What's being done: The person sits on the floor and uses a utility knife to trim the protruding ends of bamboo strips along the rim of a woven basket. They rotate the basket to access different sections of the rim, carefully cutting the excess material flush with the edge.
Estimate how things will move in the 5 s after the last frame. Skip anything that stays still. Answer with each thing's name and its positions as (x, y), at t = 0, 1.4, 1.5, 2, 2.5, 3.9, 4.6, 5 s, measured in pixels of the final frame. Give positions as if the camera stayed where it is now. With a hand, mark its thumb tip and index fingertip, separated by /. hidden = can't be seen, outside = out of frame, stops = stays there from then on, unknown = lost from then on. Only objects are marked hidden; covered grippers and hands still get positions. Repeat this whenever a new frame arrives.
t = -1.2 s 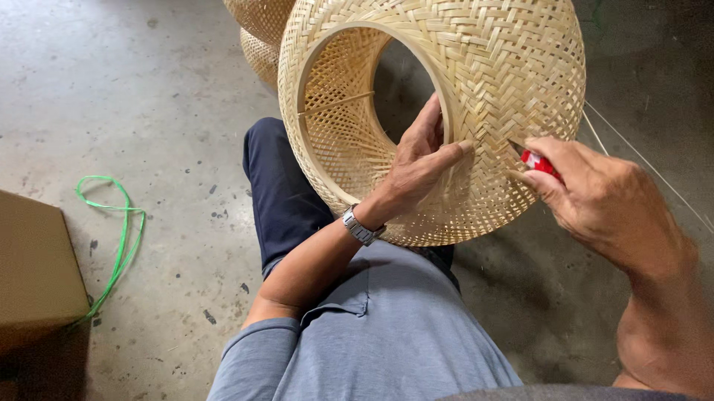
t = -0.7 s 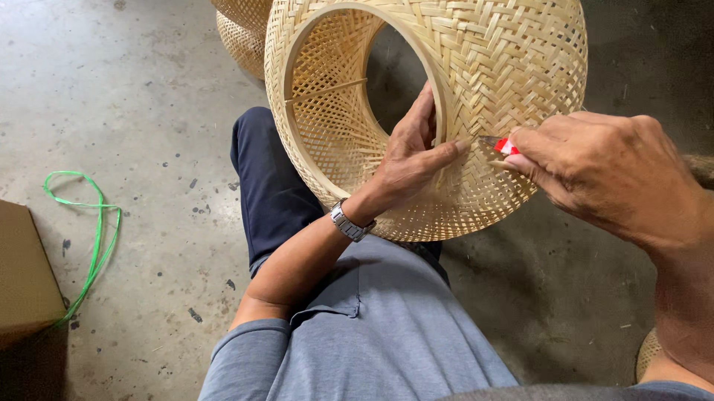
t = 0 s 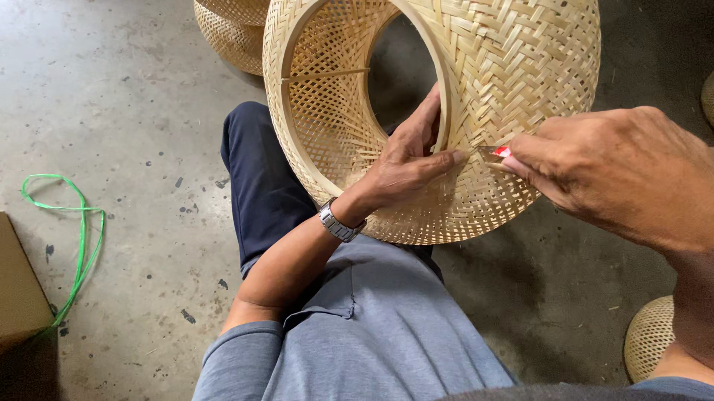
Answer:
round woven bamboo basket: (432, 84) (423, 78) (424, 79) (429, 80) (432, 82) (407, 72) (408, 82) (406, 80)
red utility knife: (503, 151) (510, 136) (511, 135) (515, 144) (519, 143) (572, 128) (518, 186) (492, 189)
left hand: (462, 158)/(459, 74) (464, 139)/(463, 80) (466, 141)/(464, 81) (476, 153)/(476, 94) (476, 157)/(476, 95) (452, 191)/(458, 144) (453, 122)/(453, 101) (456, 118)/(456, 109)
right hand: (512, 172)/(543, 159) (510, 158)/(501, 96) (512, 159)/(501, 94) (519, 163)/(507, 122) (525, 169)/(508, 115) (506, 134)/(580, 65) (491, 154)/(509, 135) (486, 150)/(501, 137)

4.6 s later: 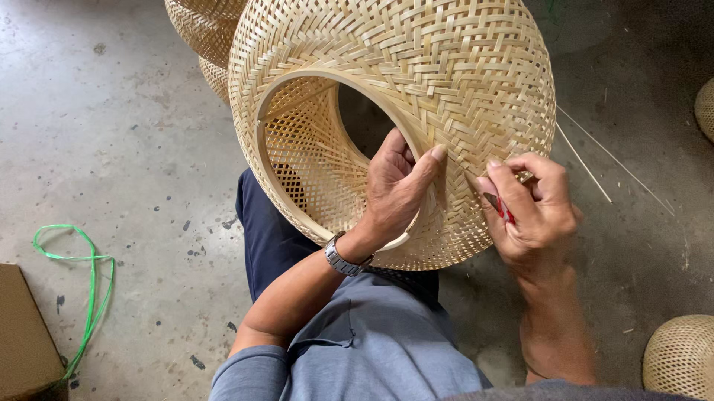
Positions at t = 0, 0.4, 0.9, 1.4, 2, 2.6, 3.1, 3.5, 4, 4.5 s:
round woven bamboo basket: (393, 116) (391, 115) (395, 112) (421, 116) (417, 121) (400, 130) (384, 134) (408, 141) (455, 141) (464, 97)
red utility knife: (503, 209) (478, 213) (483, 207) (518, 179) (489, 193) (463, 183) (479, 189) (493, 193) (513, 200) (561, 189)
left hand: (437, 151)/(437, 131) (439, 147)/(440, 139) (446, 151)/(441, 135) (443, 132)/(450, 105) (453, 152)/(461, 126) (433, 155)/(437, 137) (420, 162)/(418, 155) (439, 166)/(443, 149) (477, 180)/(484, 156) (511, 150)/(510, 120)
right hand: (476, 180)/(490, 161) (471, 176)/(482, 165) (477, 175)/(485, 160) (505, 195)/(503, 136) (481, 209)/(464, 161) (466, 195)/(450, 162) (457, 170)/(441, 157) (466, 199)/(452, 183) (496, 221)/(486, 197) (530, 201)/(531, 163)

